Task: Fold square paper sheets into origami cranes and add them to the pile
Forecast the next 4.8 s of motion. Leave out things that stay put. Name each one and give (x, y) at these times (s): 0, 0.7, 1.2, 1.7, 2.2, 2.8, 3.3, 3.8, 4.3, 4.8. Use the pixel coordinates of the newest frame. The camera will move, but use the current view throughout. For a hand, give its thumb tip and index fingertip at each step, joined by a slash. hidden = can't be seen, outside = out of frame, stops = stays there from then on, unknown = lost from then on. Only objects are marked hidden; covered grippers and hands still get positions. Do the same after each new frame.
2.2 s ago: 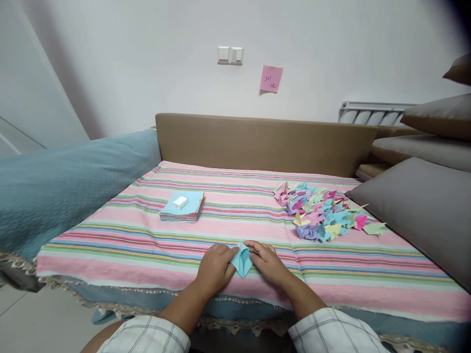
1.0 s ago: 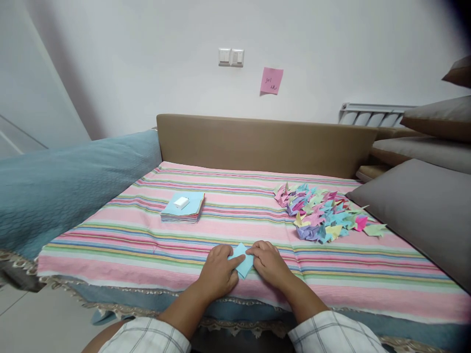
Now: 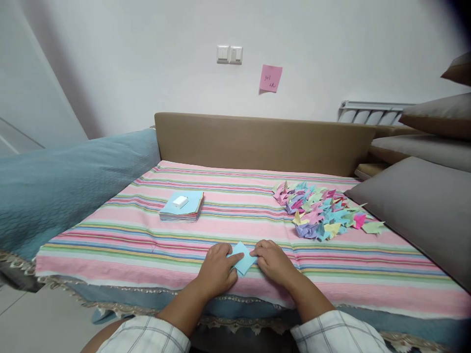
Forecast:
left hand: (232, 270)/(245, 255) (232, 271)/(243, 256) (229, 262)/(236, 259) (228, 256)/(230, 259) (226, 262)/(239, 250) (218, 260)/(224, 262) (232, 273)/(244, 264) (225, 273)/(239, 260) (225, 274)/(238, 266) (225, 274)/(239, 266)
right hand: (262, 258)/(249, 256) (256, 268)/(243, 267) (252, 265)/(240, 260) (244, 254)/(238, 244) (237, 274)/(238, 244) (237, 277)/(238, 244) (240, 277)/(238, 250) (248, 284)/(240, 265) (247, 258)/(241, 251) (255, 257)/(243, 250)

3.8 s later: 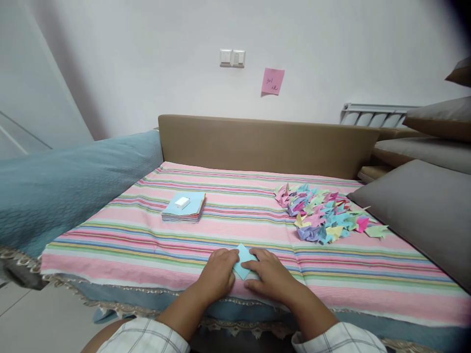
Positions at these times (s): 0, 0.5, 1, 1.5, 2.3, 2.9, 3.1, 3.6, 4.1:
folded light blue origami paper: (244, 261) (242, 262) (244, 261) (245, 261) (240, 262) (239, 260) (235, 258) stops
left hand: (226, 274)/(240, 262) (226, 275)/(239, 268) (226, 275)/(240, 268) (226, 275)/(239, 267) (237, 283)/(235, 264) (235, 274)/(237, 267) (222, 263)/(229, 257) (220, 262)/(228, 255) (222, 259)/(224, 258)
right hand: (248, 286)/(241, 266) (248, 260)/(242, 253) (256, 259)/(244, 252) (261, 255)/(253, 256) (247, 257)/(238, 246) (246, 254)/(239, 243) (246, 253)/(242, 249) (244, 257)/(238, 254) (243, 260)/(238, 253)

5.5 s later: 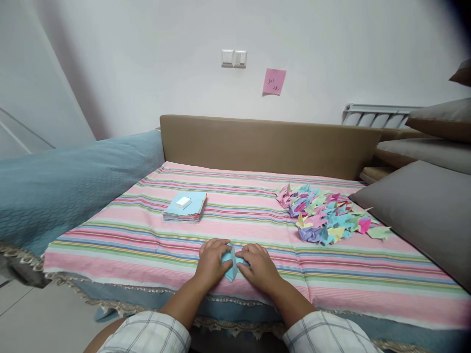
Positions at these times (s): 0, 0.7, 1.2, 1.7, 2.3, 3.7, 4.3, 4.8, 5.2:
folded light blue origami paper: (231, 262) (231, 262) (232, 261) (233, 261) (236, 259) stops
left hand: (228, 261)/(233, 252) (238, 278)/(237, 253) (239, 284)/(237, 253) (237, 270)/(235, 255) (239, 266)/(239, 253) (239, 263)/(245, 255) (237, 262)/(241, 257) (232, 262)/(230, 267) (234, 258)/(231, 262)
right hand: (239, 266)/(235, 256) (239, 265)/(235, 256) (242, 265)/(236, 258) (243, 264)/(240, 257) (247, 253)/(244, 243) (253, 252)/(249, 251) (251, 263)/(247, 260) (245, 259)/(246, 261) (247, 254)/(248, 258)

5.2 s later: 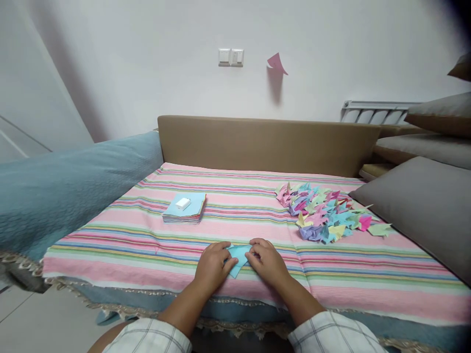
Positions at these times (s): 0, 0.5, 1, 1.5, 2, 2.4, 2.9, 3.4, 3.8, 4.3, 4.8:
left hand: (235, 259)/(232, 263) (230, 261)/(228, 265) (230, 261)/(227, 265) (230, 259)/(228, 262) (229, 262)/(226, 264) (229, 263)/(226, 264) (222, 260)/(218, 262) (214, 261)/(217, 255) (215, 262)/(219, 260) (219, 257)/(218, 260) (219, 259)/(218, 259)
right hand: (248, 254)/(248, 258) (243, 258)/(245, 260) stops

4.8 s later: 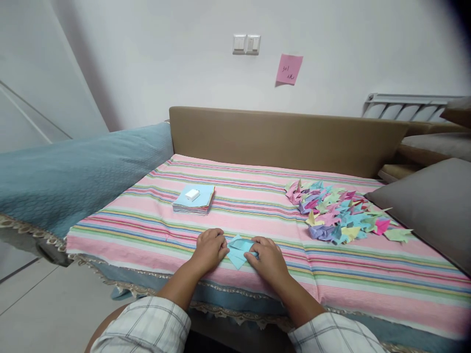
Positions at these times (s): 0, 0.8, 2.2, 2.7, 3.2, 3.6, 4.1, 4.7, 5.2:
left hand: (225, 250)/(224, 249) (233, 271)/(241, 255) (227, 264)/(221, 259) (241, 282)/(250, 259) (241, 279)/(250, 260) (241, 280)/(250, 260) (241, 280)/(252, 258) stops
right hand: (248, 253)/(249, 256) (247, 254)/(249, 256) (247, 254)/(249, 255) (250, 250)/(252, 257) (251, 253)/(251, 257) (256, 250)/(258, 256) (262, 256)/(260, 256) (269, 246)/(263, 245) (260, 245)/(261, 252)

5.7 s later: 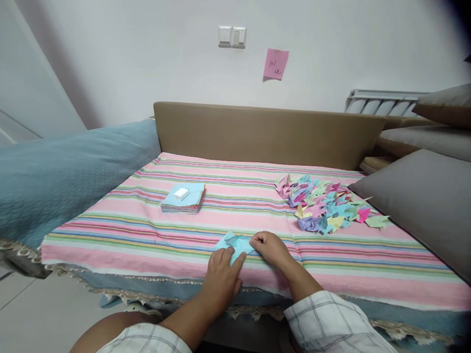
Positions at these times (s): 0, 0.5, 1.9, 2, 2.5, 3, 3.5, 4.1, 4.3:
left hand: (237, 277)/(246, 253) (242, 279)/(249, 252) (233, 273)/(242, 257) (232, 273)/(241, 257) (232, 274)/(240, 261) (234, 274)/(242, 253) (234, 274)/(243, 252) stops
right hand: (252, 241)/(253, 248) (252, 241)/(253, 247) (254, 248)/(250, 247) (251, 250)/(248, 247) (243, 246)/(248, 252) (245, 248)/(247, 252) (245, 249)/(249, 252) (254, 258)/(258, 253) (248, 250)/(257, 252)

